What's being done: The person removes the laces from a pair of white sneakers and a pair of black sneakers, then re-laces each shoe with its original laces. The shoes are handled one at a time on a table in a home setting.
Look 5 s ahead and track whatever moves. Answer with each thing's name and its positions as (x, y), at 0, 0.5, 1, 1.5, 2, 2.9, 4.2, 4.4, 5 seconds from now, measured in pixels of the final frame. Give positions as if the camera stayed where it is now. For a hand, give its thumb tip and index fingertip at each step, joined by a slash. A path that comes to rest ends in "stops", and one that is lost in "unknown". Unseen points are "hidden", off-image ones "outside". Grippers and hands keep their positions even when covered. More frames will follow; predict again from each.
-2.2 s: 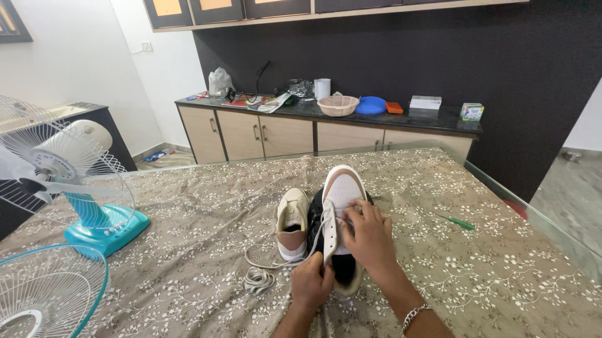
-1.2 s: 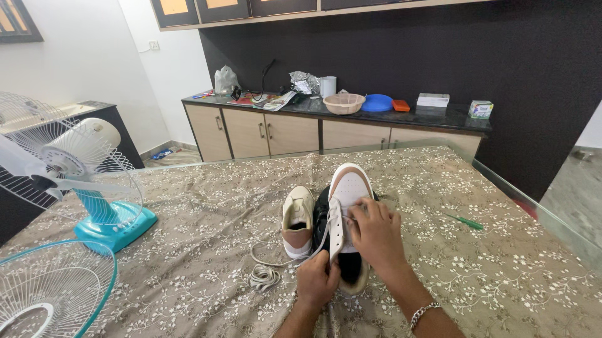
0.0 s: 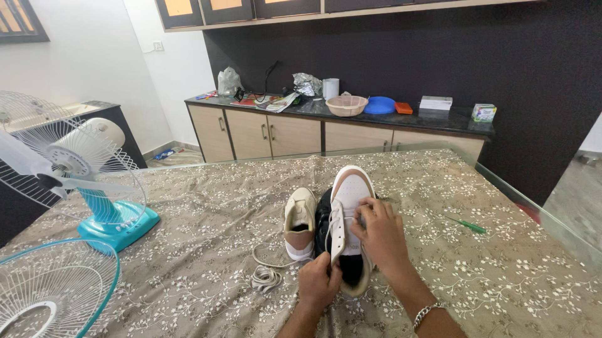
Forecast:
off-white shoelace: (340, 218) (346, 214) (343, 215) (346, 216) (333, 218) (338, 215) (357, 211) (359, 208) (349, 207)
left hand: (336, 263)/(329, 266) (337, 263)/(328, 267) (336, 263)/(328, 266) (337, 264)/(329, 266) (337, 263)/(328, 266) (336, 261)/(328, 264) (353, 211)/(352, 202) (356, 216)/(355, 203) (337, 206)/(333, 203)
right hand: (347, 223)/(356, 218) (357, 221)/(366, 210) (351, 218)/(359, 211) (352, 223)/(364, 211) (344, 228)/(350, 216) (347, 229)/(351, 213) (357, 219)/(369, 223) stops

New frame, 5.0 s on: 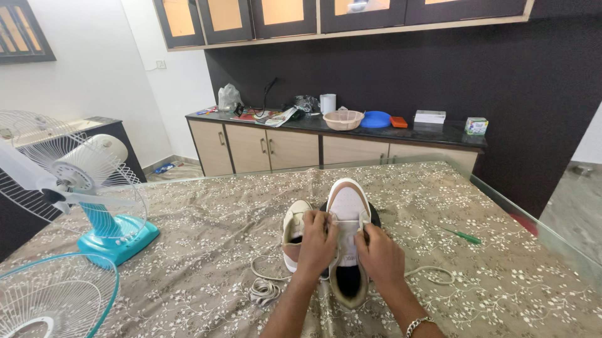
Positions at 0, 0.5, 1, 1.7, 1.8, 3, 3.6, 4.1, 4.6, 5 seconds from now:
left hand: (334, 221)/(330, 218) (352, 229)/(351, 218) (349, 225)/(342, 217) (348, 230)/(343, 217) (354, 229)/(348, 214) (352, 230)/(353, 220) (338, 232)/(336, 228) (355, 232)/(349, 221) (347, 228)/(342, 219) (326, 232)/(322, 230)

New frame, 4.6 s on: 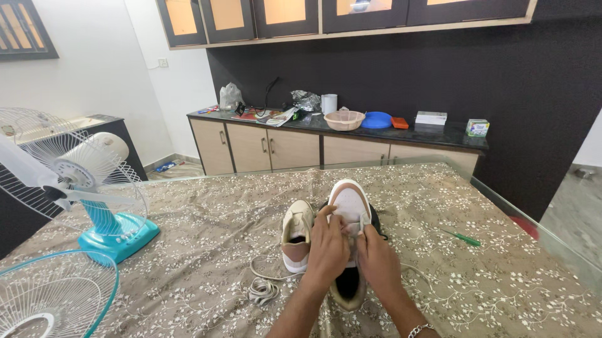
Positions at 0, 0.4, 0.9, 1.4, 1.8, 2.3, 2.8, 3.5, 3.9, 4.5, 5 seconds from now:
off-white shoelace: (349, 226) (341, 226) (351, 227) (344, 227) (339, 226) (350, 228) (338, 233) (341, 230) (348, 222) stops
left hand: (345, 228)/(341, 220) (325, 232)/(321, 230) (351, 235)/(346, 222) (331, 232)/(331, 231) (337, 232)/(328, 223) (348, 228)/(343, 221) (324, 242)/(322, 241) (347, 242)/(328, 229) (350, 231)/(344, 212) (353, 235)/(348, 220) (353, 235)/(347, 223)
right hand: (359, 235)/(364, 236) (360, 235)/(362, 237) (355, 237)/(364, 238) (357, 237)/(364, 239) (357, 236)/(364, 239) (355, 235)/(363, 237) (355, 236)/(363, 236) (530, 206)/(490, 211) outside/(575, 216) outside/(596, 230) (533, 217)/(518, 234)

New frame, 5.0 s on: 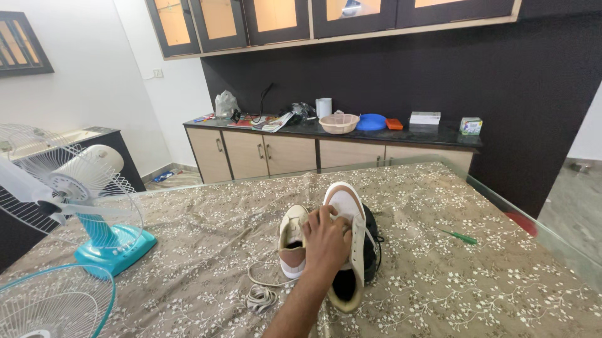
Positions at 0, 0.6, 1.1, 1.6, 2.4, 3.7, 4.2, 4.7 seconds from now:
off-white shoelace: (345, 223) (348, 223) (341, 228) (342, 227) (345, 230) (324, 248) (326, 239) (324, 237)
left hand: (351, 234)/(344, 223) (347, 230)/(342, 223) (332, 236)/(329, 231) (330, 240)/(324, 230) (337, 238)/(333, 231) (298, 236)/(288, 235) (335, 277)/(320, 285) (333, 279)/(321, 284)
right hand: (525, 210)/(512, 227) (352, 241)/(362, 242) (348, 239)/(361, 238) (357, 235)/(362, 238) (358, 234)/(361, 233) (359, 233)/(361, 235) (348, 233)/(350, 228) (337, 237)/(335, 229)

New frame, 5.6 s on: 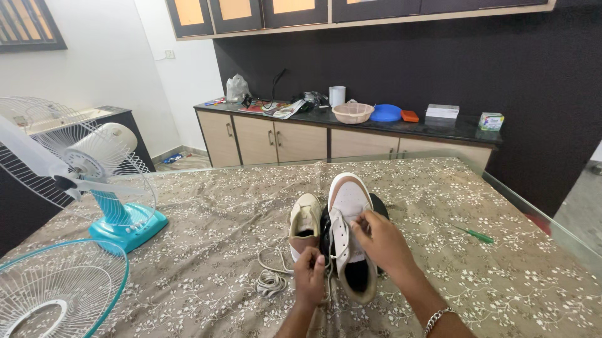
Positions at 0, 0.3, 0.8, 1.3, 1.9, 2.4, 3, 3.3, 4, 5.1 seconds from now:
off-white shoelace: (340, 235) (340, 228) (351, 230) (344, 227) (345, 229) (352, 238) (332, 233) (327, 237) (327, 244) (333, 232)
left hand: (324, 255)/(321, 259) (331, 224)/(324, 208) (346, 236)/(342, 209) (345, 240)/(343, 212) (343, 244)/(341, 208) (347, 242)/(341, 209) (334, 230)/(338, 221) (328, 232)/(335, 226) (319, 251)/(325, 243) (336, 229)/(335, 232)
right hand: (352, 226)/(358, 225) (345, 230)/(351, 223) (358, 236)/(357, 238) (347, 226)/(352, 220) (346, 229)/(354, 223) (352, 232)/(351, 235) (345, 232)/(351, 227) (338, 237)/(348, 227) (341, 233)/(347, 229) (345, 235)/(348, 233)

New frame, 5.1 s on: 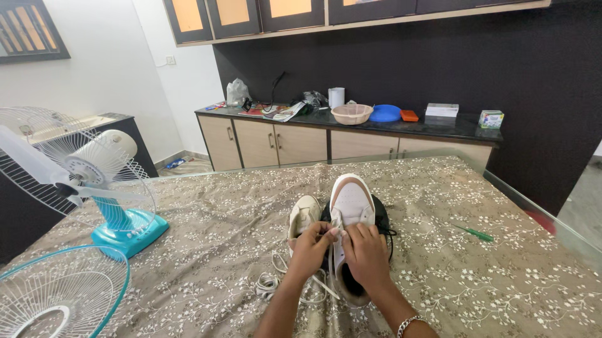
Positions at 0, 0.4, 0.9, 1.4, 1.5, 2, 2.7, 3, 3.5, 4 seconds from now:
off-white shoelace: (333, 234) (331, 247) (341, 229) (340, 231) (340, 232) (336, 244) (335, 234) (347, 228) (341, 233) (333, 260)
left hand: (335, 231)/(335, 233) (332, 249)/(332, 252) (349, 225)/(342, 228) (344, 232)/(342, 233) (343, 231)/(343, 234) (338, 243)/(338, 243) (338, 234)/(338, 239) (354, 226)/(347, 229) (344, 233)/(341, 235) (339, 269)/(337, 266)

